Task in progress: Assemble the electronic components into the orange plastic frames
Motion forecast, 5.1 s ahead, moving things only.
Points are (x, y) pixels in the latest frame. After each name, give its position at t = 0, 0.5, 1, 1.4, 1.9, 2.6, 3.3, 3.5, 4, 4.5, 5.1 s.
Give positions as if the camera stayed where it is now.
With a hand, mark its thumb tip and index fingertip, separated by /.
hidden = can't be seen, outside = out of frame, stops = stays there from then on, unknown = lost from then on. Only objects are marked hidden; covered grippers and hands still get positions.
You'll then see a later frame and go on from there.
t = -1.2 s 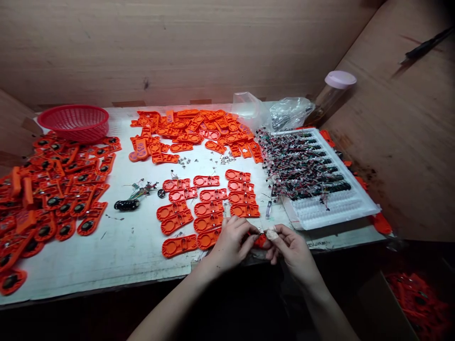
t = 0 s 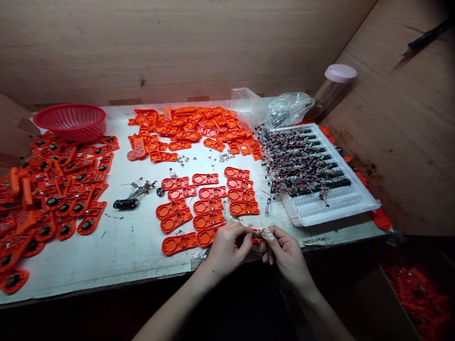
left hand: (254, 236)/(257, 238) (255, 232)/(259, 238) (254, 235)/(258, 232) (255, 243)/(257, 234) (255, 242)/(256, 233) (255, 241)/(256, 232) stops
right hand: (265, 232)/(262, 241) (264, 237)/(261, 241) (263, 237)/(263, 237) (273, 240)/(277, 247) (269, 237)/(274, 244) (270, 236)/(277, 243) (268, 235)/(276, 242) stops

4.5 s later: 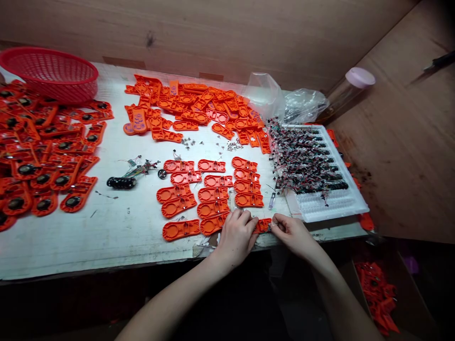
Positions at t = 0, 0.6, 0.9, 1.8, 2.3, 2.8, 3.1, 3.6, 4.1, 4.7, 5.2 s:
orange plastic frame with electronics: (258, 225) (258, 226) (259, 226) (258, 225) (258, 226) (262, 226) (263, 227) (260, 229) (249, 227) (174, 196) (105, 207)
left hand: (259, 232)/(260, 221) (259, 231)/(260, 220) (259, 231)/(260, 220) (258, 232)/(259, 222) (258, 232)/(259, 222) (259, 231)/(259, 224) (259, 231)/(260, 226) (257, 233)/(260, 224) (251, 232)/(254, 221) (176, 204)/(179, 188) (216, 240)/(214, 210)
right hand: (270, 225)/(279, 232) (270, 224)/(279, 232) (270, 225)/(277, 233) (269, 225)/(269, 229) (270, 226)/(269, 232) (270, 225)/(276, 233) (272, 227)/(278, 232) (270, 236)/(277, 237) (259, 230)/(270, 234) (267, 210)/(266, 204) (233, 195)/(233, 176)

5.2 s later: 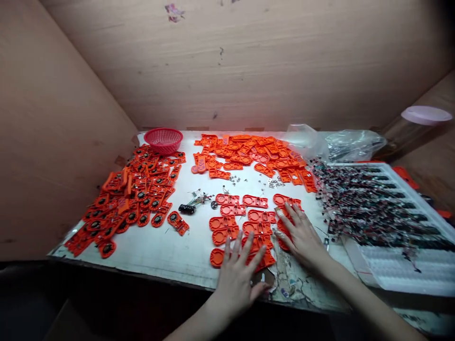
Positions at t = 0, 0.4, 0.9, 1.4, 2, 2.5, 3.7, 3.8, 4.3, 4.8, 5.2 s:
orange plastic frame with electronics: (178, 224) (178, 224) (157, 215) (161, 214) stops
orange plastic frame: (261, 260) (261, 246) (261, 246) (261, 246) (261, 246) (261, 242) (266, 243) stops
small black speaker with wired circuit: (214, 205) (214, 205) (214, 205) (214, 196) (248, 227) hidden hidden hidden hidden hidden hidden
orange plastic frame: (223, 258) (228, 239) stops
left hand: (262, 278)/(260, 243) (232, 230)/(221, 206) (170, 215)/(158, 204) (214, 200)/(212, 198) (245, 235)/(249, 235) (255, 247)/(260, 242) (260, 254)/(267, 244) (259, 256)/(268, 245) (270, 258)/(269, 238) (269, 248)/(274, 238) (276, 252)/(277, 244)
right hand: (278, 231)/(277, 212) (285, 220)/(285, 202) (269, 227)/(267, 213) (221, 190)/(216, 190) (266, 232)/(263, 233) (277, 256)/(268, 252) (284, 254)/(279, 252) (285, 254)/(281, 250) (281, 251)/(281, 244) (282, 251)/(280, 241) (279, 246)/(278, 242)

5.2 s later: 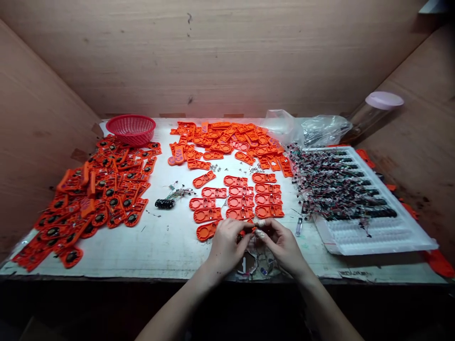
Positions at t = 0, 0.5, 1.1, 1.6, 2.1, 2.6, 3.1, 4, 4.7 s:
orange plastic frame: (247, 229) (249, 232) (249, 232) (246, 235) (248, 233) (250, 233) (253, 234) (247, 238) (247, 238)
left hand: (255, 237)/(256, 230) (252, 232)/(256, 230) (250, 232)/(253, 230) (241, 223)/(243, 224) (248, 243)/(249, 240) (255, 236)/(255, 237) (254, 233)/(250, 232) (247, 251)/(253, 241) (245, 252)/(251, 245)
right hand: (258, 232)/(257, 228) (267, 233)/(261, 225) (260, 232)/(259, 236) (263, 232)/(266, 238) (264, 236)/(270, 243) (264, 237)/(264, 241) (264, 237)/(263, 240) stops

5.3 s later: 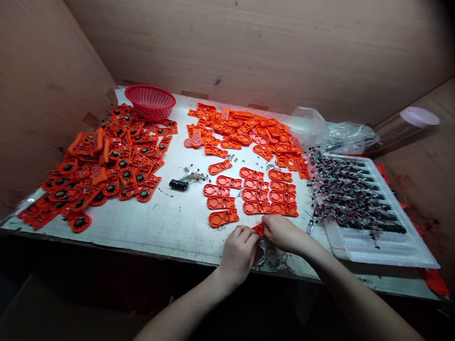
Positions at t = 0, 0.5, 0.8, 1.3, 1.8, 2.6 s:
left hand: (257, 241)/(262, 241) (259, 238)/(265, 229) (254, 219)/(257, 222) (254, 235)/(254, 228) (252, 235)/(257, 222) (252, 235)/(257, 224)
right hand: (269, 227)/(266, 234) (275, 235)/(274, 231) (266, 234)/(263, 227) (267, 232)/(264, 227) (266, 233)/(271, 234) (261, 230)/(270, 227)

